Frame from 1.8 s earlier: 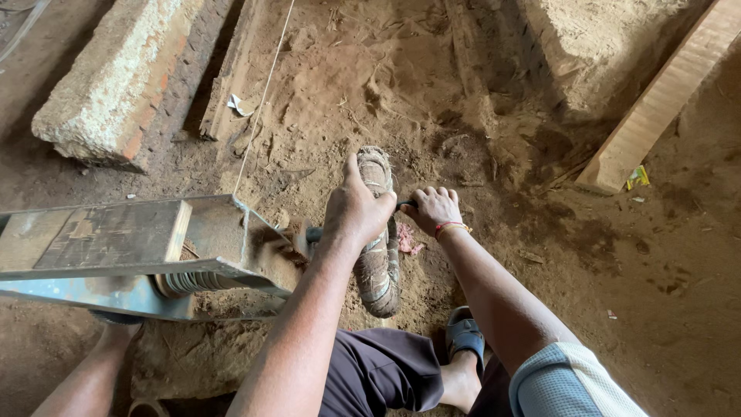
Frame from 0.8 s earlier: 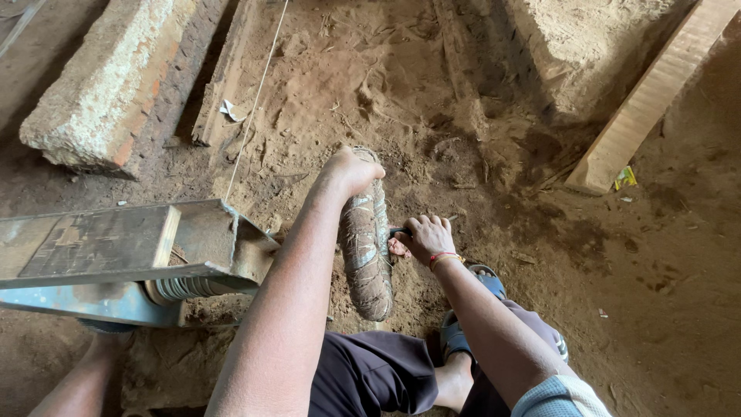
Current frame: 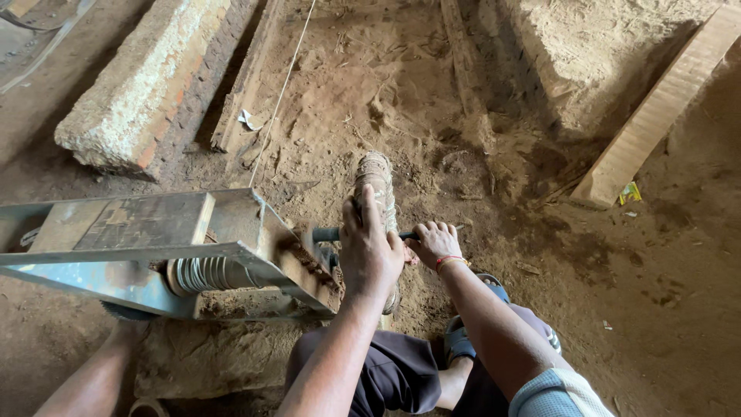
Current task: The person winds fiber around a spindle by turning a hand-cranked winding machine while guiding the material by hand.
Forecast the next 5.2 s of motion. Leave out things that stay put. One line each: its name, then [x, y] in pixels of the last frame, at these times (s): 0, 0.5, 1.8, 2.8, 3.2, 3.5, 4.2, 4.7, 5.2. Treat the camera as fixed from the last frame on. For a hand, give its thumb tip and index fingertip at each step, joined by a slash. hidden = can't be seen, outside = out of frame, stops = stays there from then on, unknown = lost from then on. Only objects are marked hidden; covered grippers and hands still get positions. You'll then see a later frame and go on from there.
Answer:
left hand: [387, 230]/[360, 184] [384, 213]/[359, 166] [380, 172]/[371, 167] [379, 198]/[366, 157] [378, 191]/[367, 155] [379, 185]/[369, 156] [374, 176]/[368, 154] [380, 172]/[372, 158] [382, 174]/[377, 163]
right hand: [407, 242]/[416, 233] [406, 256]/[416, 247] [405, 291]/[420, 284] [409, 300]/[421, 291] [413, 304]/[424, 298] [414, 305]/[424, 298] [418, 306]/[424, 294] [422, 302]/[424, 283] [457, 251]/[437, 255]

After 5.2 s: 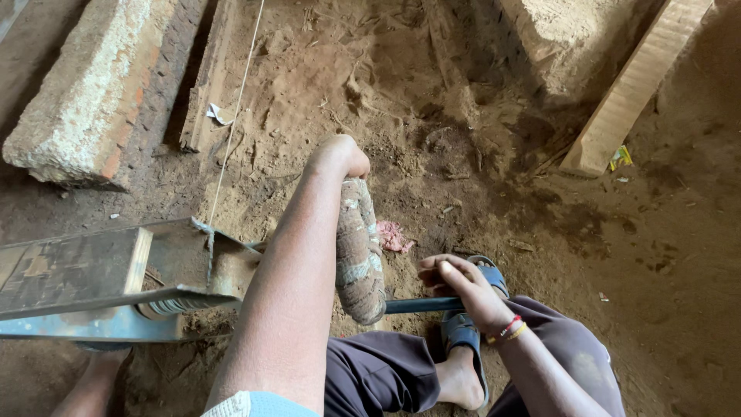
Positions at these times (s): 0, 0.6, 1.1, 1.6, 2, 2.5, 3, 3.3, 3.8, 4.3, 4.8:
twine-wrapped crank wheel with handle: [360, 241] [354, 247] [355, 249] [359, 252] [358, 255] [358, 255] [358, 248] [358, 245] [355, 241] [349, 241] [344, 239]
left hand: [355, 176]/[349, 163] [360, 178]/[353, 176] [367, 182]/[332, 145] [350, 214]/[333, 158] [352, 200]/[336, 144] [354, 191]/[345, 159] [358, 180]/[352, 170] [359, 179]/[356, 175] [364, 157]/[349, 151] [355, 251]/[334, 206] [369, 309]/[353, 270]
right hand: [441, 261]/[421, 264] [494, 261]/[442, 262] [498, 251]/[450, 253] [511, 235]/[458, 236] [464, 229]/[451, 226] [401, 248]/[405, 244] [384, 209]/[396, 214] [379, 197]/[402, 212] [371, 178]/[397, 192] [375, 159]/[400, 175] [370, 150]/[393, 161]

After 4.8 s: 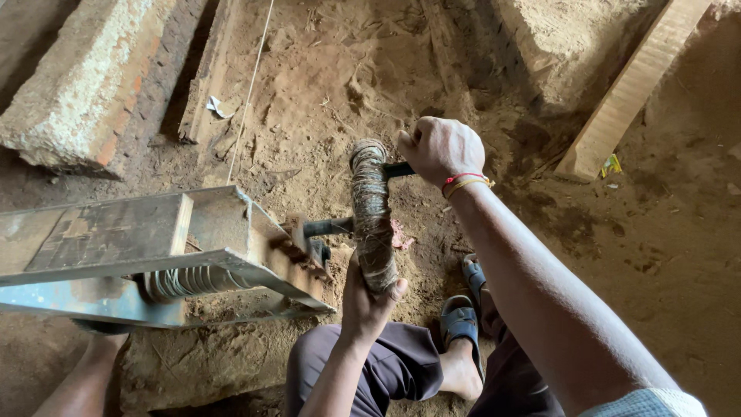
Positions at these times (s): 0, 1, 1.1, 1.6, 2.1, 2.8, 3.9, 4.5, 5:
left hand: [401, 285]/[378, 252] [401, 300]/[372, 262] [400, 299]/[373, 262] [401, 297]/[379, 265] [394, 291]/[381, 272] [397, 278]/[376, 266] [391, 235]/[349, 203] [390, 213]/[348, 190] [387, 189]/[361, 182]
right hand: [401, 136]/[421, 148] [399, 130]/[419, 138] [399, 129]/[417, 138] [399, 124]/[418, 129] [394, 119]/[412, 128] [395, 126]/[411, 136] [400, 149]/[412, 154] [394, 168]/[405, 165] [398, 180]/[406, 173]

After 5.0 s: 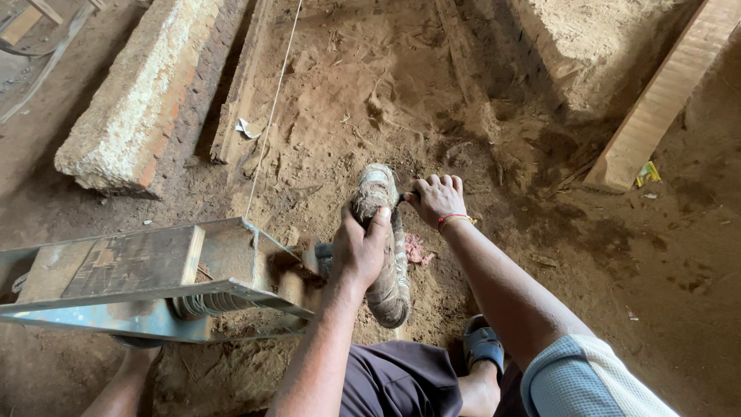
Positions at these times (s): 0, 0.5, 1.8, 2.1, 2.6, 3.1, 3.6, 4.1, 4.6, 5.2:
left hand: [384, 210]/[362, 201] [383, 202]/[363, 198] [384, 171]/[379, 185] [383, 167]/[383, 183] [376, 171]/[360, 180] [385, 250]/[340, 209] [384, 224]/[341, 184] [379, 210]/[352, 182] [375, 202]/[350, 175] [370, 192]/[358, 179]
right hand: [405, 195]/[415, 187] [405, 198]/[417, 190] [411, 230]/[423, 222] [410, 243]/[422, 235] [409, 245]/[421, 239] [412, 252]/[423, 244] [413, 268]/[426, 261] [413, 282]/[426, 275] [413, 291]/[425, 281] [415, 303]/[427, 293]

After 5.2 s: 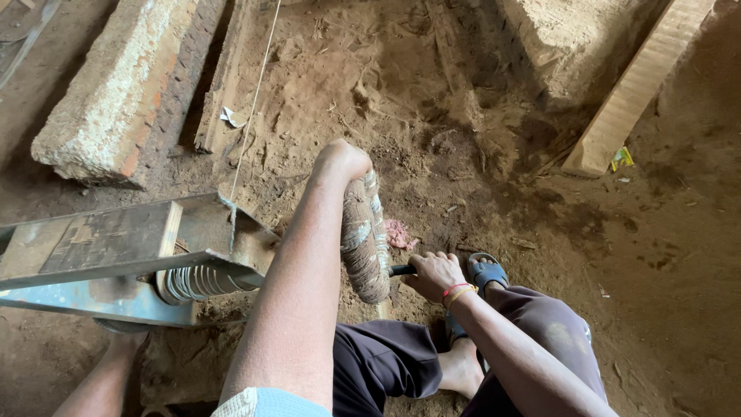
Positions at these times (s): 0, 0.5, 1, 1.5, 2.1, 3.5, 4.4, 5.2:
left hand: [357, 171]/[345, 159] [365, 167]/[356, 159] [371, 191]/[338, 151] [367, 202]/[328, 155] [364, 191]/[337, 146] [373, 173]/[360, 159] [372, 168]/[366, 166] [374, 163]/[368, 169]
right hand: [403, 280]/[415, 271] [407, 287]/[417, 279] [409, 289]/[418, 283] [406, 296]/[419, 287] [411, 302]/[418, 289] [434, 250]/[427, 249] [492, 241]/[459, 239] [443, 265]/[442, 237]

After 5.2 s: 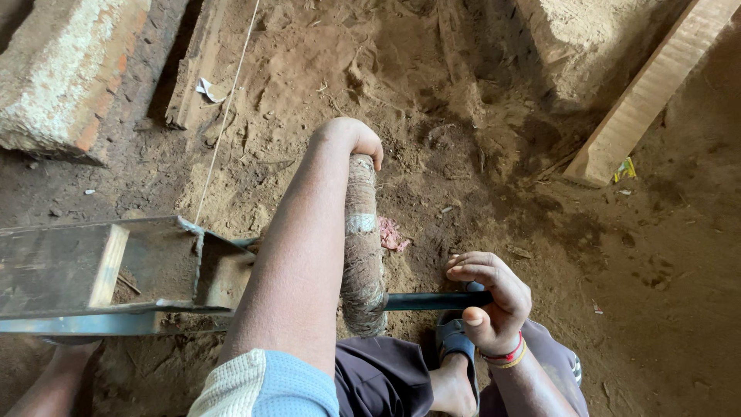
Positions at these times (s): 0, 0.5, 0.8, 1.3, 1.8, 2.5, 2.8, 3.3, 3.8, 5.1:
twine-wrapped crank wheel with handle: [362, 241] [364, 238] [357, 240] [358, 239] [357, 237] [357, 243] [354, 244] [351, 249] [348, 247] [353, 236]
left hand: [375, 167]/[367, 171] [346, 127]/[335, 147] [341, 286]/[337, 268] [355, 282]/[355, 263] [340, 268]/[356, 261] [331, 277]/[357, 266] [327, 285]/[345, 261] [335, 303]/[350, 273] [354, 325]/[351, 282] [371, 327]/[366, 291]
right hand: [465, 315]/[457, 270] [447, 279]/[457, 263] [451, 273]/[457, 260] [450, 259]/[457, 253] [440, 221]/[448, 224] [430, 178]/[443, 191] [430, 162]/[446, 181] [430, 140]/[446, 159] [428, 121]/[443, 143] [425, 88]/[441, 111]

